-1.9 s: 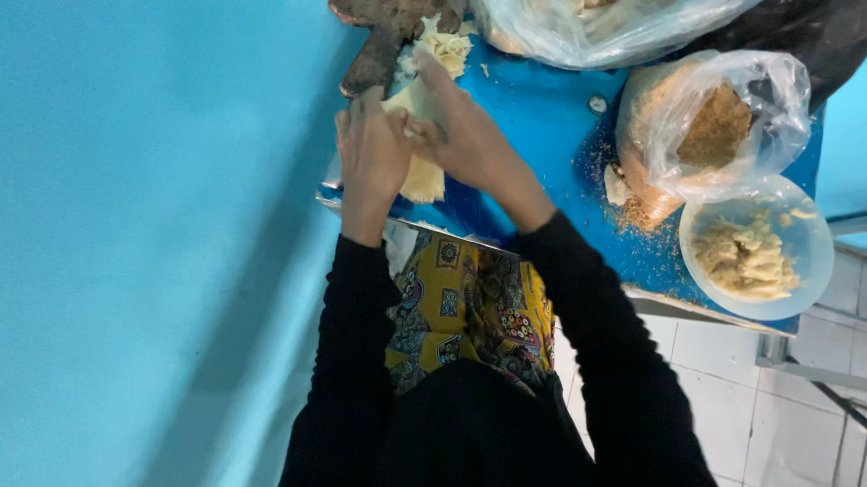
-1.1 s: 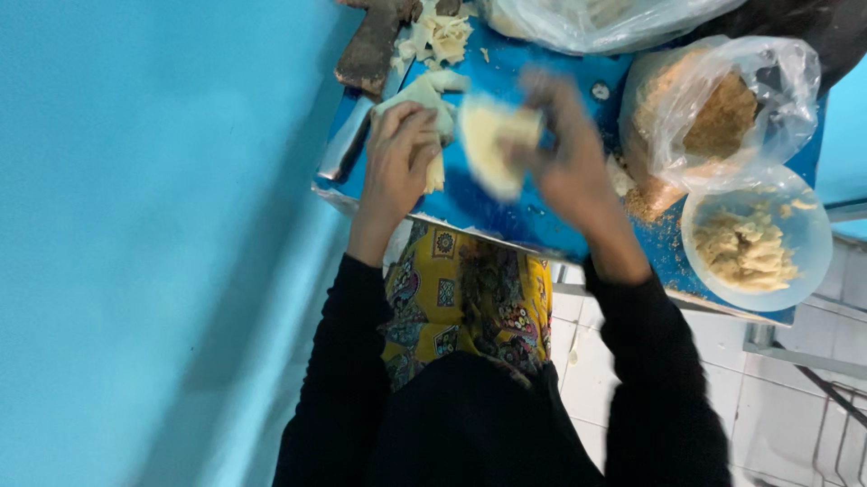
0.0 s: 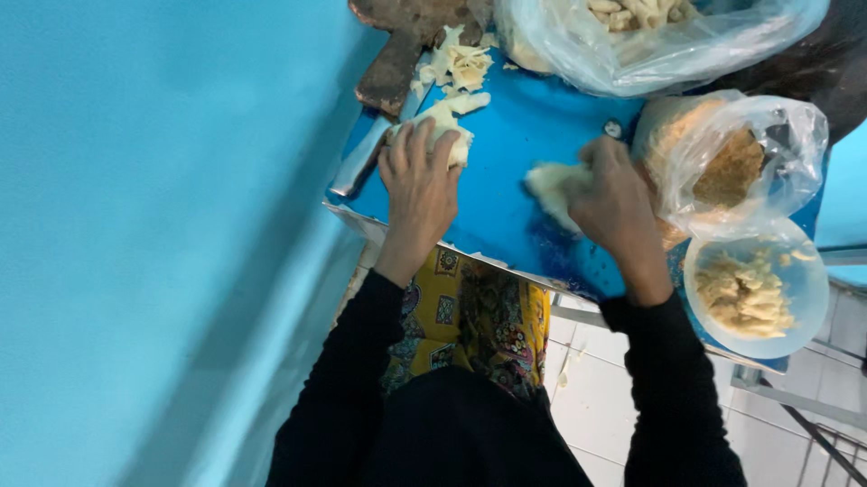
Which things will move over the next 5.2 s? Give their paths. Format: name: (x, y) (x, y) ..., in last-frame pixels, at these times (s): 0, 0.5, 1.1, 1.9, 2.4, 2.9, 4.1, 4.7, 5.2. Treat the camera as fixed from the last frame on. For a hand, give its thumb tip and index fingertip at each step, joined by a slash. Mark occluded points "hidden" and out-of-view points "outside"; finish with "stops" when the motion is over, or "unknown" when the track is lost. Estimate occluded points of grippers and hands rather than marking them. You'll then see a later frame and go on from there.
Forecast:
thick stack of pale wedge-shaped wrappers: (557, 191) (547, 258) (524, 205) (475, 201) (528, 234) (506, 129) (503, 114) stops
stack of yellowish wedge-shaped wrappers: (451, 149) (443, 152) (426, 185) (413, 181) stops
single thin pastry wrapper: hidden hidden hidden hidden hidden (560, 220) (551, 247) stops
left hand: (460, 168)/(453, 136) (429, 168)/(443, 138) (412, 176)/(421, 153) (450, 198)/(454, 192) (536, 239)/(508, 206) (507, 120)/(483, 102) (522, 288)/(526, 264) (523, 287)/(525, 266) (522, 280)/(525, 265)
right hand: (575, 186)/(591, 159) (558, 248)/(570, 222) (531, 202)/(557, 156) (482, 214)/(509, 162) (558, 240)/(571, 211) (577, 245)/(579, 227) (715, 357)/(722, 326) (578, 253)/(561, 220) (749, 181)/(740, 163)

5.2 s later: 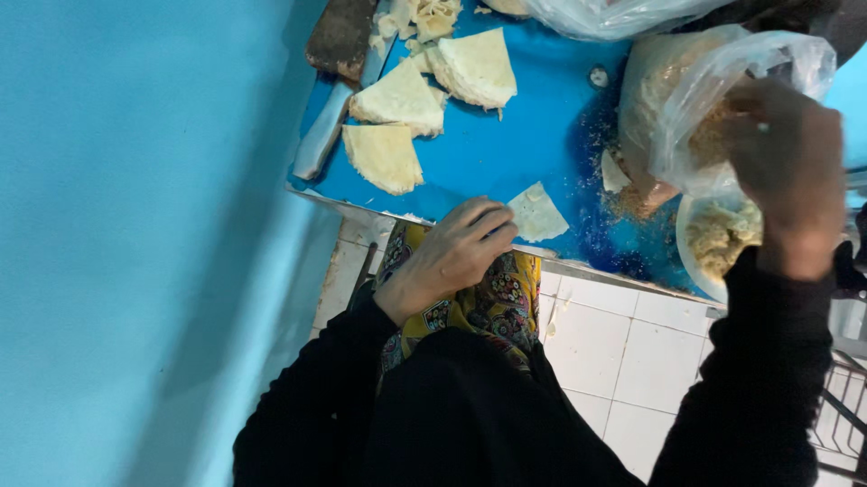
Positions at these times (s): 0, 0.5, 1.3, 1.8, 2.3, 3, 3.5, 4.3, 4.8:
single thin pastry wrapper: (536, 214) (536, 214) (540, 213) (538, 214) (544, 213) (542, 207) (543, 204) (539, 209) (527, 197)
left hand: (510, 247)/(512, 231) (505, 226)/(503, 213) (516, 225)/(504, 208) (511, 225)/(498, 218) (522, 243)/(532, 222) (522, 214)/(531, 199) (522, 206)/(531, 203) (519, 236)/(520, 221) (511, 195)/(500, 157)
right hand: (741, 124)/(733, 105) (709, 116)/(704, 105) (711, 155)/(720, 144) (568, 230)/(562, 222) (576, 222)/(586, 196) (544, 221)/(549, 186) (553, 212)/(557, 174) (554, 218)/(556, 205) (544, 196)/(543, 158)

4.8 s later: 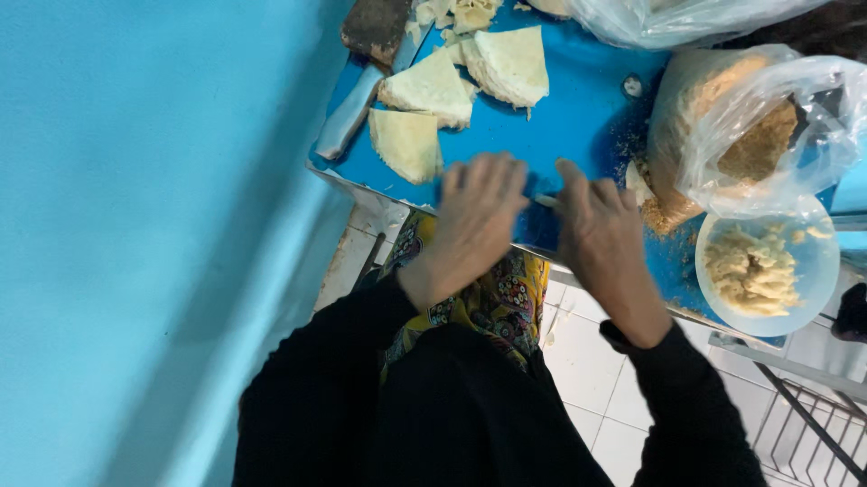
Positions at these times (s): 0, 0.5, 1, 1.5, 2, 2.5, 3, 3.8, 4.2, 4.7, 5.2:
thin stack of wedge-shaped wrappers: hidden (427, 153) (476, 183) (474, 179) (455, 156) (442, 158) stops
single thin pastry wrapper: hidden hidden hidden hidden (614, 173) (555, 232) stops
left hand: (529, 198)/(522, 159) (405, 160)/(416, 130) (458, 179)/(450, 148) (478, 205)/(461, 159) (451, 162)/(433, 126) (527, 260)/(533, 242) (530, 262)/(528, 244) (534, 262)/(531, 244) (531, 261)/(530, 245) stops
right hand: (562, 202)/(566, 164) (534, 176)/(546, 120) (533, 174)/(543, 117) (503, 191)/(509, 146) (625, 201)/(624, 190) (699, 333)/(720, 285) (666, 302)/(678, 282) (578, 235)/(545, 201) (578, 221)/(553, 210) (576, 229)/(570, 203) (737, 139)/(755, 121)

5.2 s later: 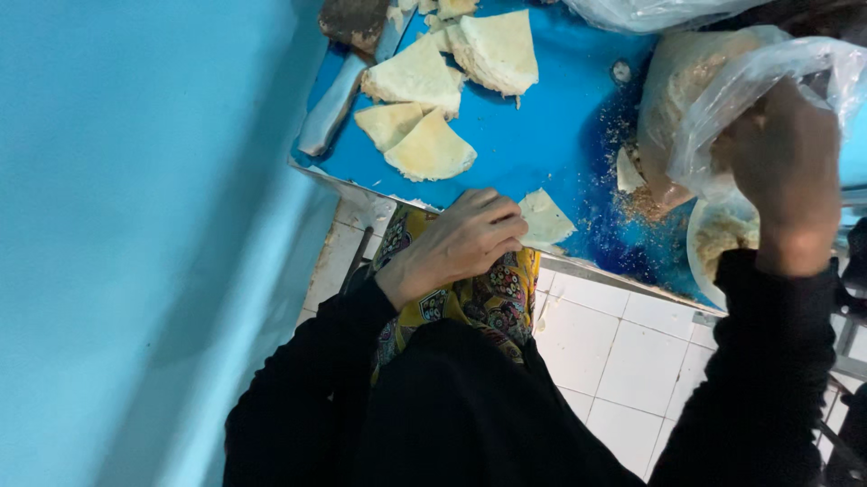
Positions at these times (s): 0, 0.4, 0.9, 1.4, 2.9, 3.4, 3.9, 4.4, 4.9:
single thin pastry wrapper: (543, 221) (542, 224) (541, 225) (537, 223) (542, 216) (542, 210) (543, 213) (575, 148) hidden
left hand: (521, 246)/(519, 236) (521, 246)/(518, 237) (512, 248)/(512, 241) (518, 244)/(511, 239) (515, 223)/(528, 213) (520, 227)/(521, 216) (526, 254)/(522, 209) (458, 218)/(462, 201) (446, 222)/(448, 204)
right hand: (725, 123)/(742, 104) (718, 122)/(716, 114) (583, 216)/(594, 200) (560, 251)/(561, 241) (552, 226)/(575, 180) (554, 223)/(570, 187) (556, 235)/(556, 203) (590, 134)/(616, 72) (451, 163)/(456, 110)

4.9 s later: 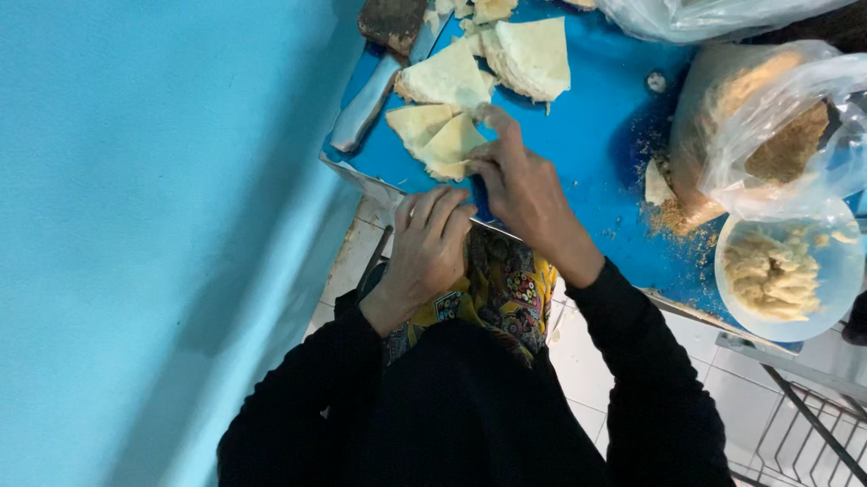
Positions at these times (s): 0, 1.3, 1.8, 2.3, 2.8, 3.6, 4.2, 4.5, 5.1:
single thin pastry wrapper: hidden (562, 218) (559, 216) (564, 214) (564, 213) (560, 213) (572, 213) (568, 207) (568, 196)
left hand: (467, 223)/(470, 206) (532, 255)/(534, 234) (531, 251)/(533, 232) (528, 252)/(532, 234) (528, 231)/(524, 215) (530, 222)/(519, 218) (542, 246)/(562, 223) (538, 238)/(546, 229) (553, 225)/(556, 214)
right hand: (476, 165)/(485, 113) (600, 212)/(559, 178) (598, 212)/(572, 180) (800, 167)/(789, 146) (738, 136)/(738, 131) (593, 237)/(583, 216) (608, 218)/(616, 184) (569, 250)/(588, 201) (583, 210)/(585, 171)

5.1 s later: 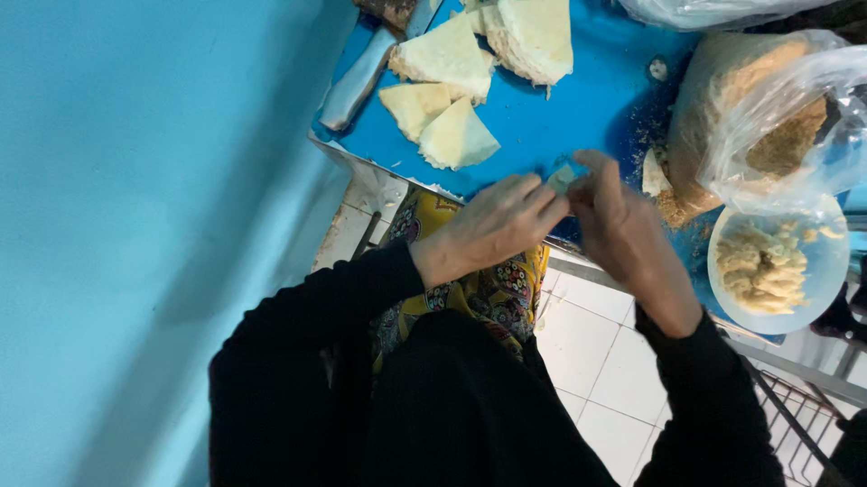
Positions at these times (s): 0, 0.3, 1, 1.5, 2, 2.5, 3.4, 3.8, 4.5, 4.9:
thin stack of wedge-shaped wrappers: (458, 137) (458, 137) (458, 137) (458, 137) (462, 135) (461, 120) (479, 136) stops
left hand: (547, 213)/(551, 203) (544, 205)/(550, 196) (546, 197)/(547, 186) (560, 210)/(549, 158) (447, 158)/(449, 120) (465, 142)/(455, 92) (528, 245)/(535, 224) stops
right hand: (578, 199)/(583, 158) (577, 203)/(585, 171) (572, 203)/(587, 160) (576, 205)/(581, 157) (648, 118)/(662, 88) (491, 140)/(504, 87) (603, 217)/(578, 180) (601, 191)/(565, 157) (766, 199)/(726, 188) (746, 149)/(747, 135)

